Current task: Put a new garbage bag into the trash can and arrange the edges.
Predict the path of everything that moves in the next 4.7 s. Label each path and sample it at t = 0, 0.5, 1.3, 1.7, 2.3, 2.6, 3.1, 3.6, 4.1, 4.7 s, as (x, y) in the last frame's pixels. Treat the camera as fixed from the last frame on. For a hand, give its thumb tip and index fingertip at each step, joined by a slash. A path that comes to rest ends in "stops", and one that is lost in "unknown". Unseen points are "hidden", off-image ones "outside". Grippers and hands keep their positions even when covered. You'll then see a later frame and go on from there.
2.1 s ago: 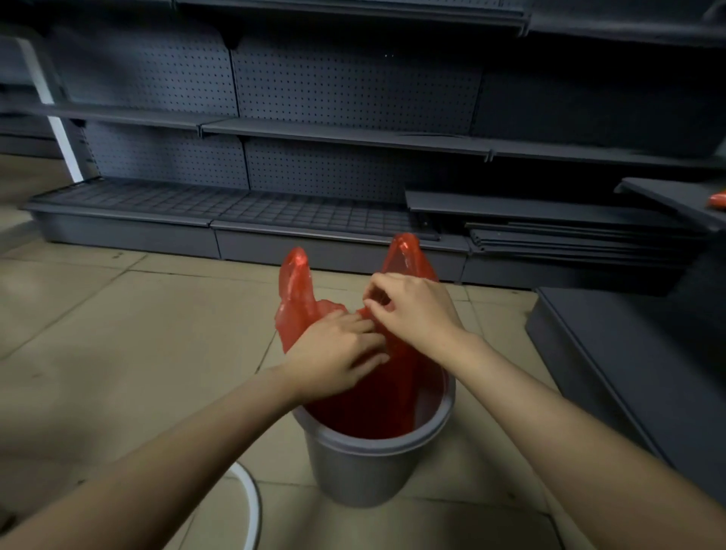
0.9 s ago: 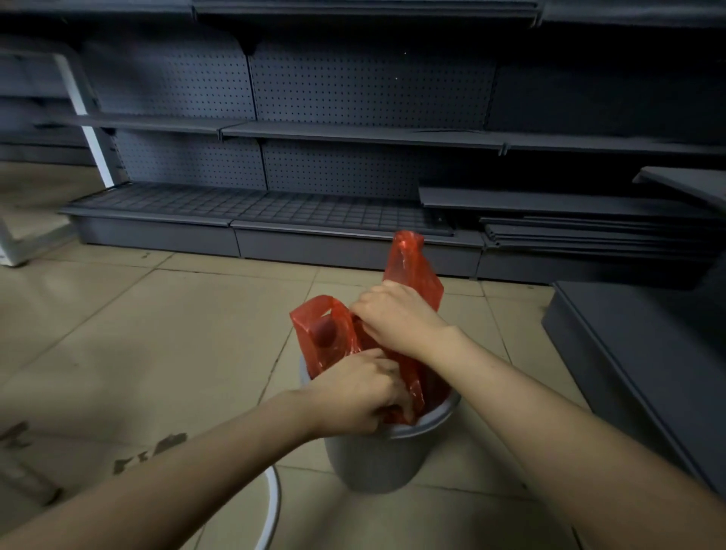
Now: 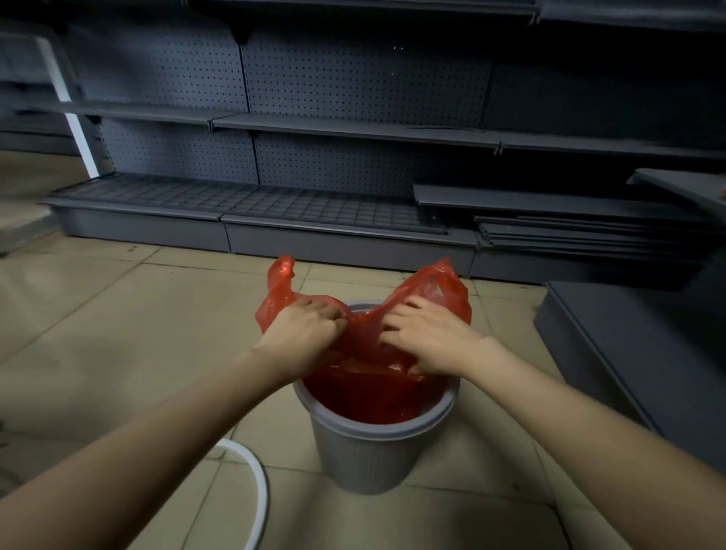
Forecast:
red plastic garbage bag: (366, 354) (373, 351) (377, 371) (378, 367) (381, 366) (377, 367) (381, 378) (381, 379) (380, 362) (379, 367)
left hand: (342, 353)/(345, 325) (352, 359)/(355, 288) (341, 356)/(345, 294) (348, 363)/(353, 301) (335, 407)/(348, 383) (315, 402)/(330, 393) (334, 441)/(341, 441) (367, 415)/(346, 414) (355, 354)/(349, 338) (347, 364)/(348, 296)
right hand: (405, 368)/(376, 334) (402, 366)/(378, 295) (419, 345)/(414, 315) (414, 344)/(404, 298) (424, 353)/(415, 324) (415, 395)/(411, 377) (437, 433)/(435, 432) (416, 396)/(416, 403) (400, 347)/(392, 323) (409, 343)/(403, 302)

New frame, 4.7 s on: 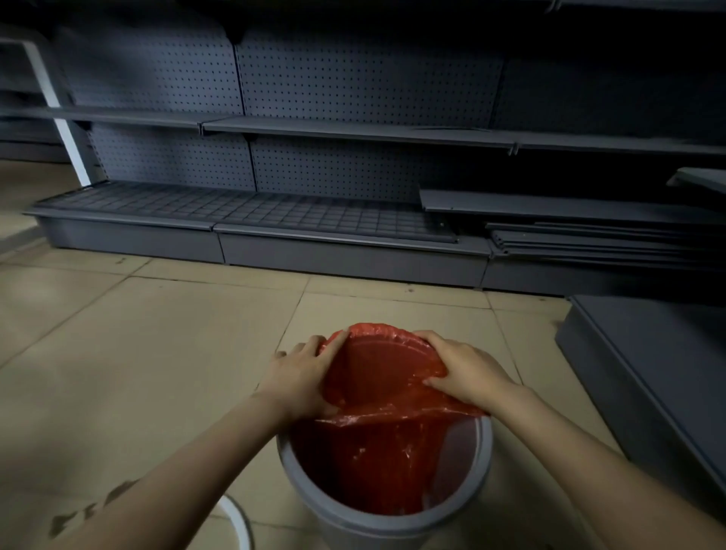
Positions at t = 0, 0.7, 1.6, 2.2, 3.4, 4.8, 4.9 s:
red plastic garbage bag: (383, 408) (382, 398) (385, 406) (388, 425) (382, 419) stops
left hand: (346, 406)/(346, 322) (353, 386)/(347, 360) (310, 502)/(315, 518) (311, 541)/(325, 532) (357, 438)/(344, 337) (335, 344)/(335, 335) (329, 344)/(336, 335)
right hand: (420, 378)/(411, 328) (421, 375)/(423, 324) (472, 492)/(478, 493) (478, 528)/(489, 546) (414, 425)/(422, 335) (428, 344)/(413, 351) (428, 343)/(411, 347)

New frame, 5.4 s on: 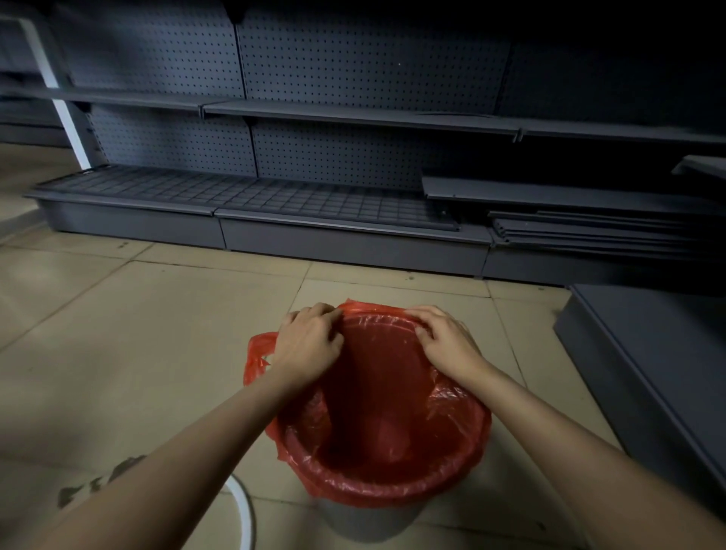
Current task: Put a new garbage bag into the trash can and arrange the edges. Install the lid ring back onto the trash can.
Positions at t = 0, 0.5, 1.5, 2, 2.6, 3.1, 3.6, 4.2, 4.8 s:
red plastic garbage bag: (379, 403) (375, 407) (386, 376) stops
white plastic lid ring: (210, 530) (210, 530) (210, 530) (210, 530) outside outside outside (114, 357) (383, 332)
left hand: (337, 330)/(342, 303) (325, 330)/(308, 351) (331, 372)/(317, 338) (153, 494)/(157, 430) outside outside outside outside (303, 337)/(291, 311)
right hand: (416, 327)/(403, 311) (412, 334)/(422, 359) (439, 366)/(449, 327) (195, 448)/(193, 395) outside/(200, 505) outside/(207, 509) outside/(203, 492) (208, 367)/(213, 315) (462, 329)/(463, 295)

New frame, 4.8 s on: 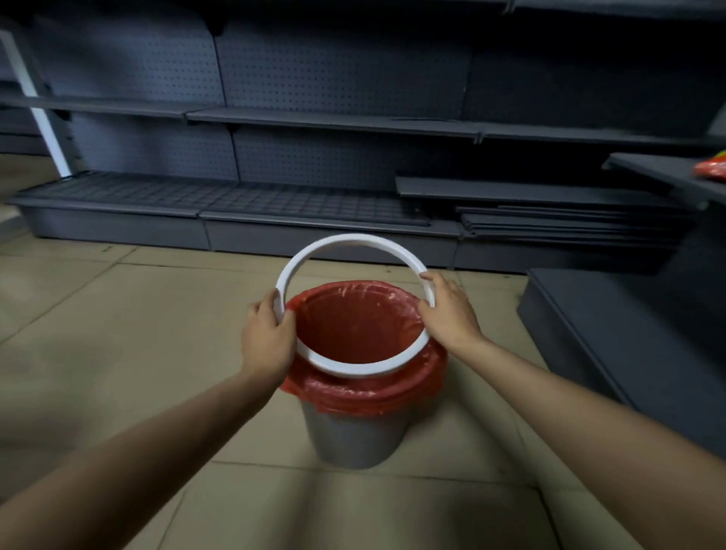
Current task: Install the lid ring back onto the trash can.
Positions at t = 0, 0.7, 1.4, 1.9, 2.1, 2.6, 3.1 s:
white plastic lid ring: (356, 305) (360, 331) (355, 342) (356, 347) (356, 348) (359, 349) (357, 340)
left hand: (287, 310)/(276, 290) (287, 325)/(277, 308) (286, 337)/(270, 316) (289, 345)/(275, 325) (291, 326)/(271, 298) (325, 333)/(310, 293) (323, 335)/(306, 294)
right hand: (421, 299)/(422, 272) (427, 317)/(428, 300) (427, 324)/(426, 309) (428, 337)/(436, 336) (426, 333)/(430, 314) (389, 321)/(404, 286) (388, 338)/(405, 290)

